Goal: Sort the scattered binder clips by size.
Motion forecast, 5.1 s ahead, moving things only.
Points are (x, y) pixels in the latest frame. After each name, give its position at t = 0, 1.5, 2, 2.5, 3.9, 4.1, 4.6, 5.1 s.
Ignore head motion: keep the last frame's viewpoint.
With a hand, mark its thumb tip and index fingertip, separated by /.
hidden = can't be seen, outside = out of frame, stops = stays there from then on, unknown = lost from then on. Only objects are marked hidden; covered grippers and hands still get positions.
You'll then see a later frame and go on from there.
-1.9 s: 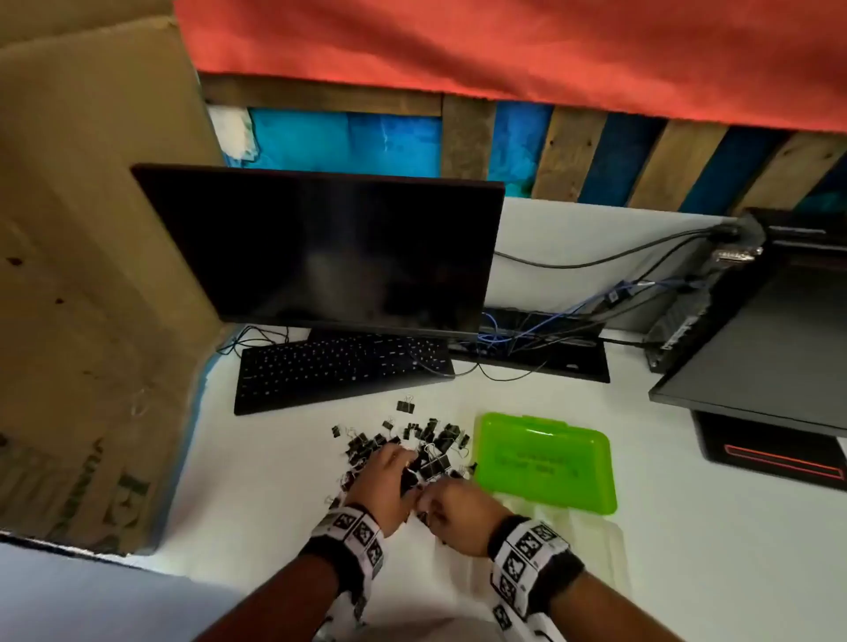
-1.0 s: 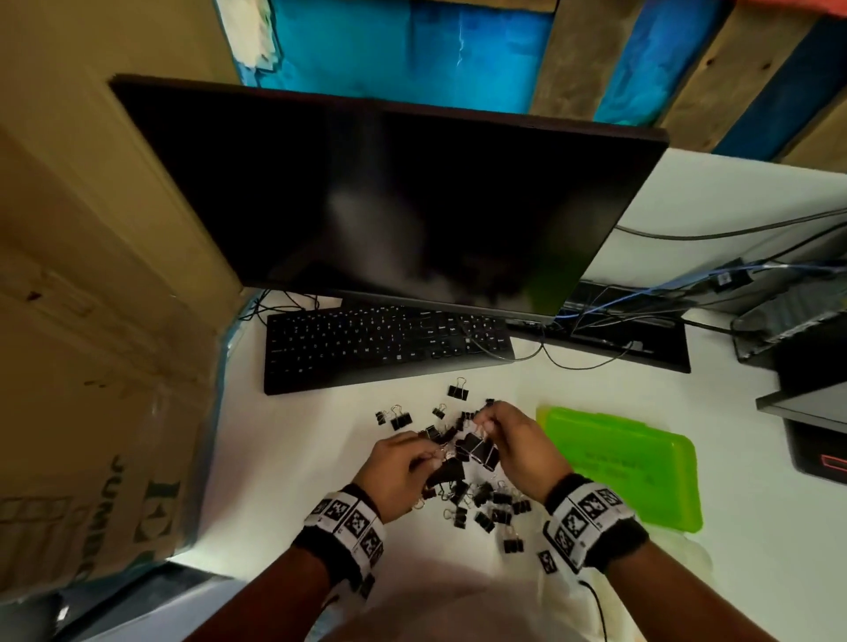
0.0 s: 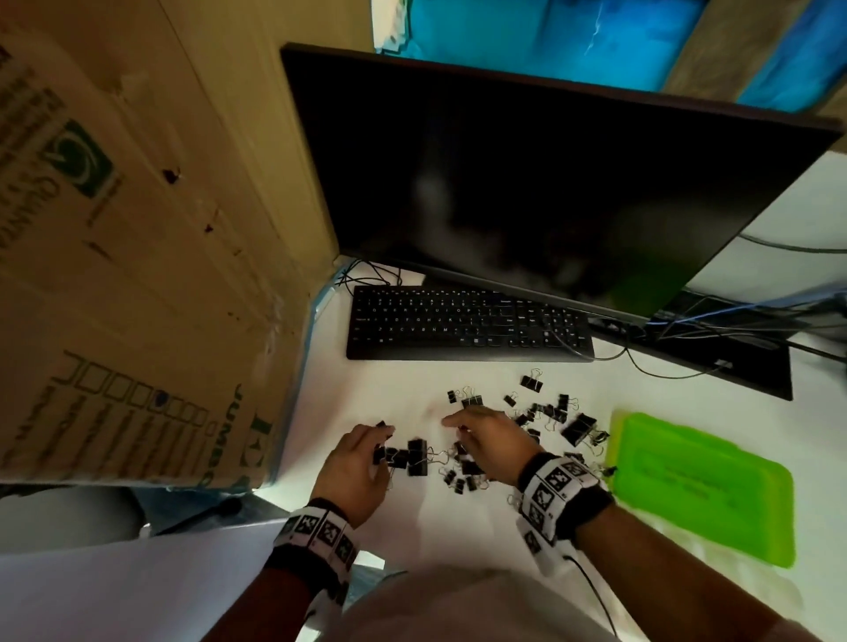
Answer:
large black binder clip: (392, 457) (401, 457) (376, 453) (348, 437) stops
large black binder clip: (578, 429) (578, 429) (573, 423) (567, 418) (400, 432) stops
large black binder clip: hidden (441, 461) hidden hidden (380, 481) stops
left hand: (385, 465)/(394, 429) (375, 476)/(403, 441) (449, 484)/(466, 451) (430, 478)/(428, 433) (472, 487)/(482, 457) (463, 474)/(498, 435) (460, 428)/(486, 403) (492, 429)/(506, 424)
right hand: (462, 429)/(443, 418) (490, 512)/(454, 476) (575, 449)/(553, 428) (591, 412)/(583, 415) (525, 451)/(499, 440) (535, 433)/(509, 425) (537, 426)/(521, 394) (539, 414)/(531, 418)

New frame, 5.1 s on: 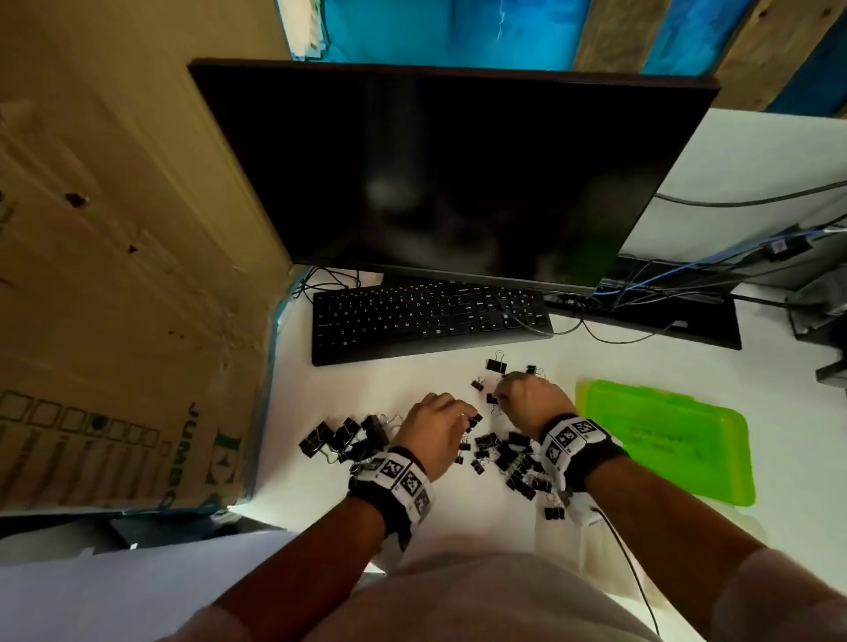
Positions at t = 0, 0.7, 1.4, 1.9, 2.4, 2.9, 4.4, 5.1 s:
medium black binder clip: hidden hidden (487, 517) (487, 517) (487, 517) (487, 517) (487, 517) (464, 530)
left hand: (460, 414)/(474, 407) (401, 453)/(437, 425) (341, 465)/(345, 456) (413, 445)/(410, 436) (483, 454)/(484, 432) (481, 451)/(503, 437) (479, 485)/(475, 481) (463, 480)/(484, 463)
right hand: (507, 394)/(501, 399) (498, 532)/(487, 536) (534, 469)/(515, 472) (541, 483)/(525, 476) (563, 455)/(540, 425) (519, 437)/(506, 417) (545, 428)/(505, 408) (548, 449)/(529, 444)

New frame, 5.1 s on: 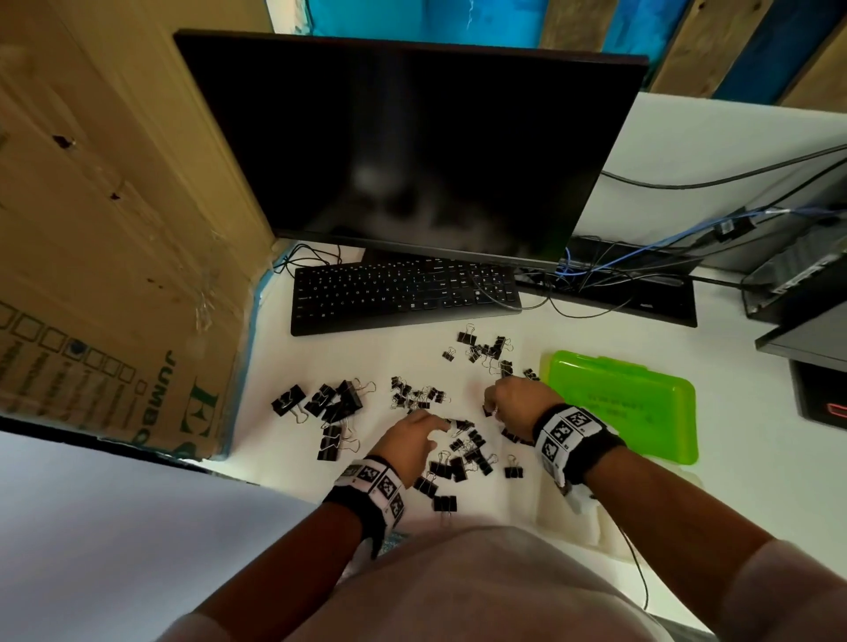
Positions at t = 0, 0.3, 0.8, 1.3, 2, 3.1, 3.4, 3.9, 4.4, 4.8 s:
left hand: (426, 440)/(447, 424) (456, 428)/(471, 417) (446, 450)/(444, 431) (436, 440)/(440, 424) (441, 415)/(451, 382) (451, 419)/(452, 375) (429, 410)/(419, 362) (442, 410)/(450, 370) (464, 428)/(474, 411) (451, 354)/(471, 337)
right hand: (506, 410)/(490, 408) (490, 455)/(476, 455) (506, 464)/(497, 471) (532, 431)/(506, 425) (513, 421)/(494, 421) (495, 418)/(487, 401) (519, 369)/(504, 367) (487, 392)/(468, 378) (492, 375)/(480, 377) (500, 390)/(480, 390)

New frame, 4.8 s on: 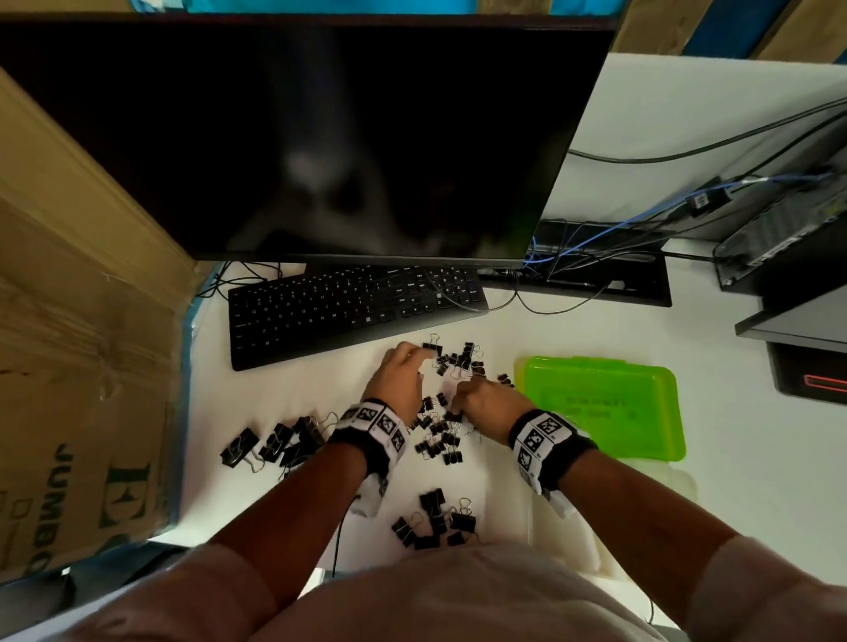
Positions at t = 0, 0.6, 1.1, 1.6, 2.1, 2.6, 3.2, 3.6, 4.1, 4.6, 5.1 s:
left hand: (416, 374)/(435, 352) (459, 369)/(471, 367) (438, 382)/(444, 382) (431, 450)/(433, 436) (434, 458)/(434, 429) (429, 458)/(435, 441) (427, 473)/(431, 463) (425, 491)/(446, 493) (406, 481)/(441, 468) (432, 481)/(453, 459) (398, 437)/(418, 408)
right hand: (473, 407)/(452, 409) (491, 442)/(474, 442) (485, 448)/(484, 463) (475, 469)/(441, 432) (486, 495)/(462, 442) (475, 469)/(459, 446) (465, 471)/(457, 474) (483, 474)/(473, 470) (515, 481)/(478, 482) (503, 460)/(468, 458) (496, 447)/(451, 447)

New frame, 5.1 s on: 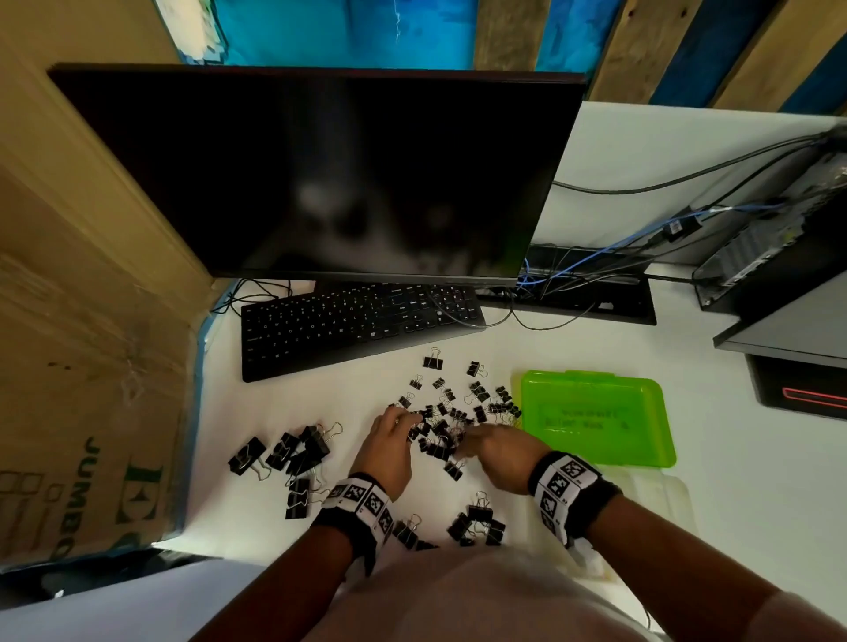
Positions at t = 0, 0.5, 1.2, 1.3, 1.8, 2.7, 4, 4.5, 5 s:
left hand: (402, 445)/(421, 417) (418, 446)/(425, 437) (403, 446)/(414, 417) (403, 448)/(415, 419) (408, 445)/(415, 432) (424, 458)/(427, 437) (425, 465)/(420, 424) (425, 460)/(430, 423) (428, 462)/(432, 429)
right hand: (496, 453)/(453, 454) (487, 447)/(449, 435) (469, 438)/(450, 420) (470, 451)/(442, 435) (466, 455)/(433, 433) (474, 449)/(462, 439) (491, 432)/(476, 425) (477, 466)/(464, 457) (481, 457)/(470, 428)

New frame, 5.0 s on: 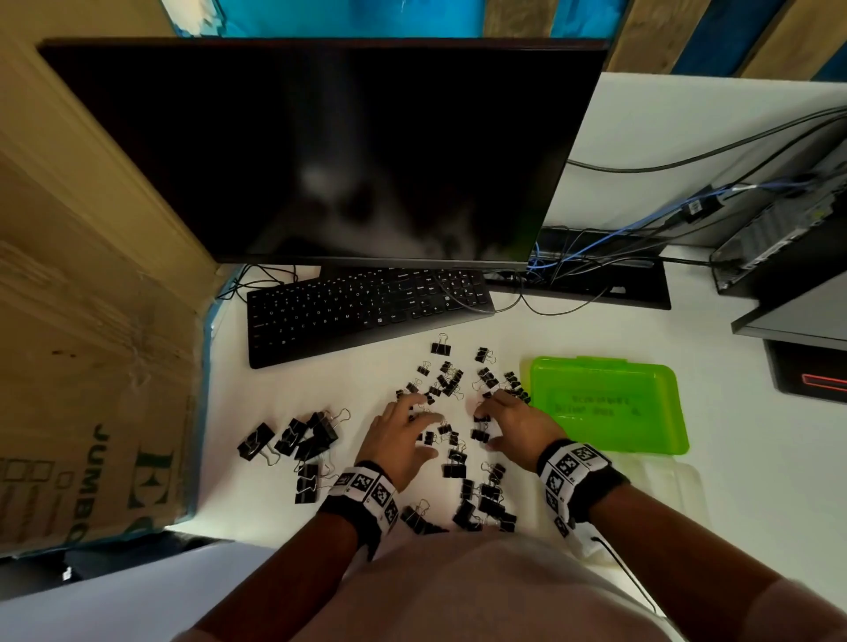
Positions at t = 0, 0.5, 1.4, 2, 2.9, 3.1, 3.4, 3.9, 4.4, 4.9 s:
medium black binder clip: (454, 470) (454, 470) (454, 470) (454, 470) (454, 470) (454, 470) (455, 464) (445, 450) (449, 462) (438, 452)
left hand: (436, 449)/(440, 415) (445, 426)/(457, 399) (469, 383)/(473, 384) (462, 431)/(472, 432) (433, 438)/(441, 425) (429, 437)/(438, 427) (463, 466)/(462, 444) (452, 451)/(447, 431) (445, 462)/(451, 439) (434, 453)/(434, 417)
right hand: (489, 443)/(478, 414) (471, 471)/(478, 465) (517, 383)/(512, 381) (491, 455)/(488, 450) (513, 392)/(498, 392) (508, 386)/(497, 389) (486, 434)/(477, 441) (513, 437)/(484, 429) (523, 442)/(493, 425) (520, 434)/(498, 418)

